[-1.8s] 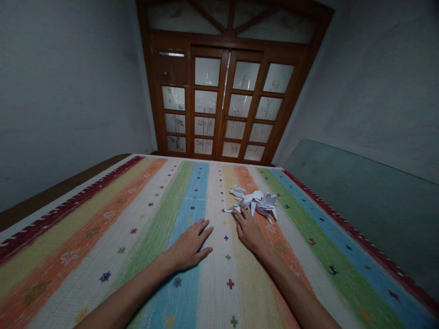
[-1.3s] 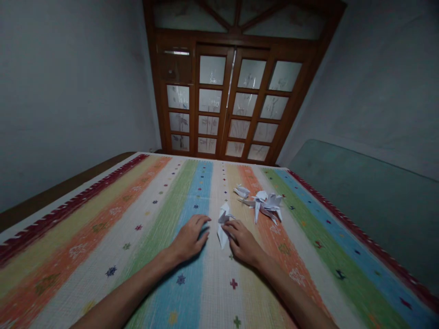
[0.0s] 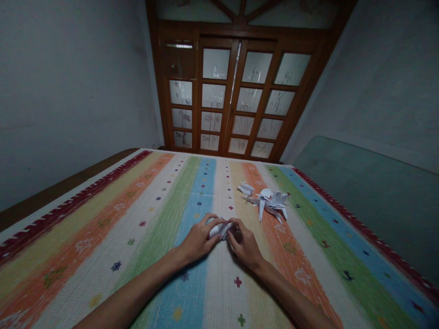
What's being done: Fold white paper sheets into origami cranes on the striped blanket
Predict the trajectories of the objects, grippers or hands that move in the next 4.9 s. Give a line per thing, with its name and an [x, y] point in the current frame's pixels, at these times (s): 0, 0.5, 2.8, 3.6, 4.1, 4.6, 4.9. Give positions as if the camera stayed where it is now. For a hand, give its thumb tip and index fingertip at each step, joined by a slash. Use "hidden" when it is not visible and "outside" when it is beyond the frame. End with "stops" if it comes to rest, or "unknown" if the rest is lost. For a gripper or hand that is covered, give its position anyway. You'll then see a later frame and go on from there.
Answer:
white origami paper: [221, 230] [221, 235] [232, 258] [224, 237] [225, 240] [227, 244] [224, 245]
left hand: [220, 236]/[226, 223] [225, 239]/[224, 234] [223, 242]/[229, 237] [219, 230]/[215, 228] [220, 226]/[216, 229] [229, 238]/[216, 213] [228, 236]/[221, 225]
right hand: [229, 233]/[226, 224] [235, 228]/[241, 215] [230, 242]/[232, 233] [228, 232]/[225, 225] [224, 237]/[223, 239] [223, 235]/[225, 232] [225, 237]/[227, 235]

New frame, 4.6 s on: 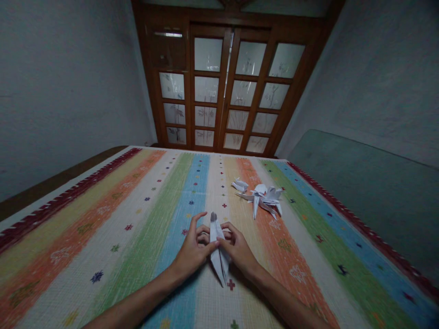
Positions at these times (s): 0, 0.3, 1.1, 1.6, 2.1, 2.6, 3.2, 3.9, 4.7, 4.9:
white origami paper: [218, 249] [215, 250] [213, 245] stops
left hand: [221, 241]/[207, 214] [220, 239]/[213, 226] [212, 237]/[208, 227] [210, 236]/[203, 234] [211, 240]/[205, 238] [206, 230]/[204, 226] [208, 235]/[209, 232] [215, 243]/[211, 227] [206, 240]/[206, 225] [207, 239]/[208, 230]
right hand: [214, 238]/[217, 234] [216, 240]/[219, 238] [220, 238]/[215, 233] [217, 233]/[213, 234] [215, 238]/[211, 236] [221, 231]/[221, 225] [220, 234]/[219, 231] [213, 240]/[214, 233] [219, 244]/[215, 235] [220, 242]/[215, 230]

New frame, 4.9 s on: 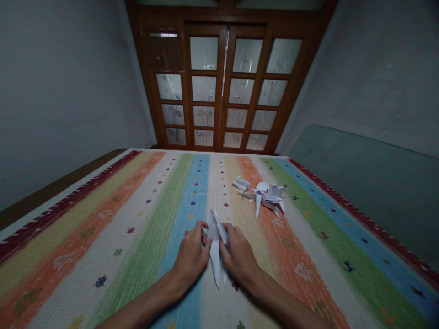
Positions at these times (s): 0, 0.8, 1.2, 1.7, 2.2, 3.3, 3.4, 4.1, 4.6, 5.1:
white origami paper: [215, 243] [215, 233] [220, 229] [219, 240] [221, 236] [228, 247] [227, 250] [229, 237] [231, 224] [239, 237]
left hand: [209, 239]/[211, 231] [202, 227]/[202, 232] [203, 234]/[201, 219] [202, 235]/[206, 232] [190, 230]/[205, 228] [209, 226]/[207, 211] [209, 226]/[207, 211] [202, 220]/[198, 220] [195, 216]/[194, 220] [210, 238]/[209, 225]
right hand: [223, 242]/[218, 230] [234, 226]/[232, 231] [245, 227]/[239, 226] [235, 234]/[231, 223] [248, 229]/[236, 225] [224, 235]/[223, 235] [223, 237]/[221, 236] [227, 231]/[225, 227] [236, 226]/[234, 214] [238, 224]/[235, 228]

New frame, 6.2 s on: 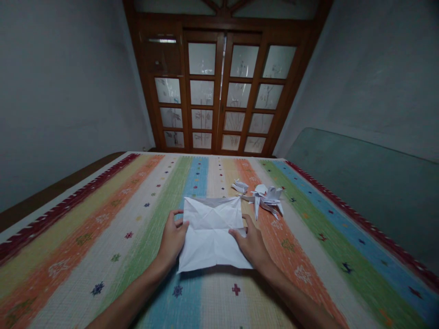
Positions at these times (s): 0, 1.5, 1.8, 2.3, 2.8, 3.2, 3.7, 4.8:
white origami paper: [213, 235] [217, 236] [211, 231] [175, 208] [171, 211] stops
small white paper crane: [240, 186] [240, 186] [238, 187] [218, 199] [211, 236] [211, 241] [217, 235] [218, 240]
left hand: [192, 221]/[184, 214] [207, 235]/[210, 216] [202, 231]/[205, 214] [170, 210]/[168, 199] [207, 230]/[201, 212] [207, 236]/[210, 233] [214, 237]/[211, 233] [218, 245]/[214, 228]
right hand: [231, 228]/[235, 217] [231, 211]/[227, 201] [240, 189]/[242, 186] [237, 199]/[229, 196] [218, 233]/[216, 234] [216, 246]/[214, 238] [215, 247]/[214, 231] [224, 230]/[224, 245]

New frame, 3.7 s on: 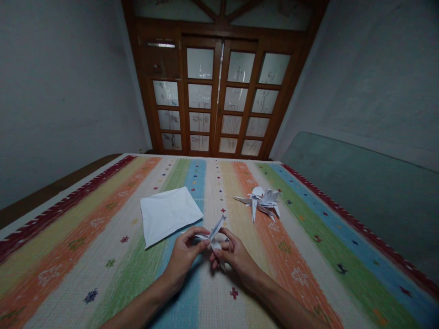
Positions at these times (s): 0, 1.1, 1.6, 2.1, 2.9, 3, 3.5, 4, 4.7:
small white paper crane: [215, 238] [216, 243] [212, 249] [212, 251] [212, 251] [212, 249] [220, 263] [219, 266] [214, 261]
left hand: [211, 240]/[209, 236] [216, 248]/[211, 231] [217, 248]/[213, 246] [214, 246]/[218, 248] [211, 243]/[206, 230] [211, 242]/[206, 233] [212, 264]/[210, 269] [206, 263]/[210, 272] [216, 260]/[211, 262]
right hand: [213, 250]/[212, 234] [221, 233]/[222, 248] [217, 238]/[217, 235] [214, 242]/[214, 236] [217, 247]/[213, 233] [217, 246]/[215, 230] [227, 250]/[223, 251] [228, 257]/[224, 260] [217, 263]/[215, 257]

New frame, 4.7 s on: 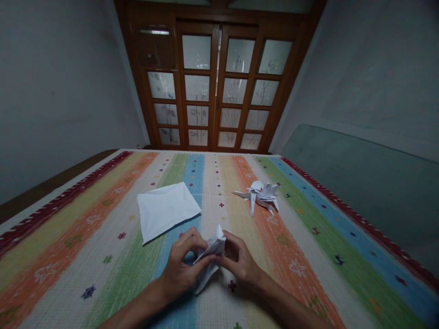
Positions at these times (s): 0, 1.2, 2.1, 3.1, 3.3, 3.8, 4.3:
small white paper crane: [211, 257] [216, 238] [211, 245] [208, 246] [207, 248] [210, 245] [211, 248]
left hand: [213, 255]/[208, 257] [211, 238]/[205, 245] [208, 238]/[204, 229] [205, 238]/[206, 240] [201, 233]/[208, 241] [206, 241]/[209, 230] [206, 242]/[210, 241]
right hand: [214, 258]/[213, 251] [224, 231]/[222, 231] [214, 241]/[216, 235] [220, 245]/[207, 248] [216, 248]/[204, 251] [213, 244]/[212, 238] [223, 241]/[215, 241]

